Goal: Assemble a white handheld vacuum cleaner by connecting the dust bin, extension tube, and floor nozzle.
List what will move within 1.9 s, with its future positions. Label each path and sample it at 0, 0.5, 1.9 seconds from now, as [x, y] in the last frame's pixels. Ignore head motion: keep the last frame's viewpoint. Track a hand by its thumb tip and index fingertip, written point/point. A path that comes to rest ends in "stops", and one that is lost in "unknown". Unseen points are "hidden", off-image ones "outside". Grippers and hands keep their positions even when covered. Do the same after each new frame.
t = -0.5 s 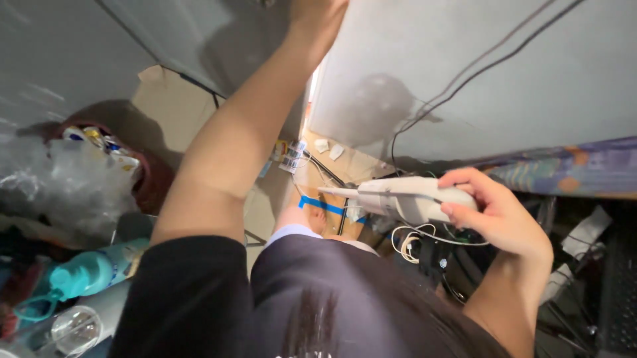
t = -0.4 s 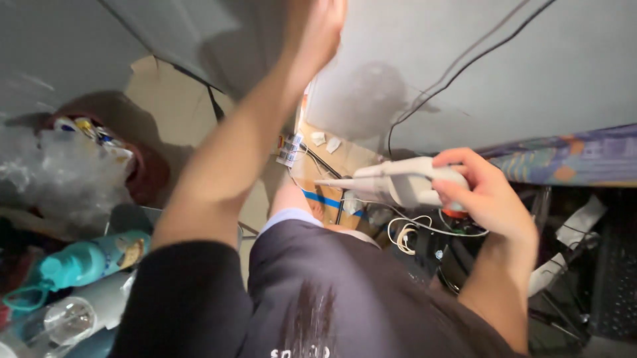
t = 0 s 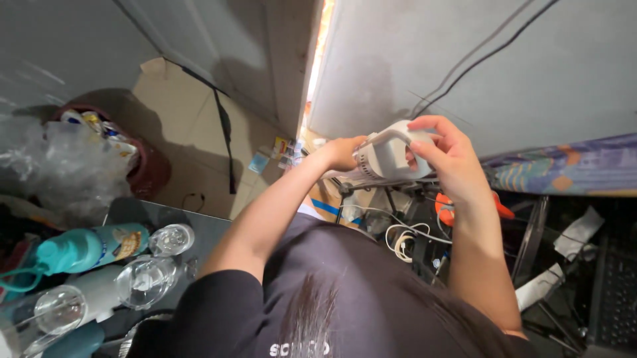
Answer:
white handheld vacuum cleaner: [388, 157] [396, 155] [364, 112]
gray door with brass knob: [242, 52] [242, 52] outside
left hand: [362, 161]/[370, 139] [364, 168]/[368, 138] outside
right hand: [413, 143]/[409, 129] [425, 139]/[420, 126] [389, 102]/[381, 89]

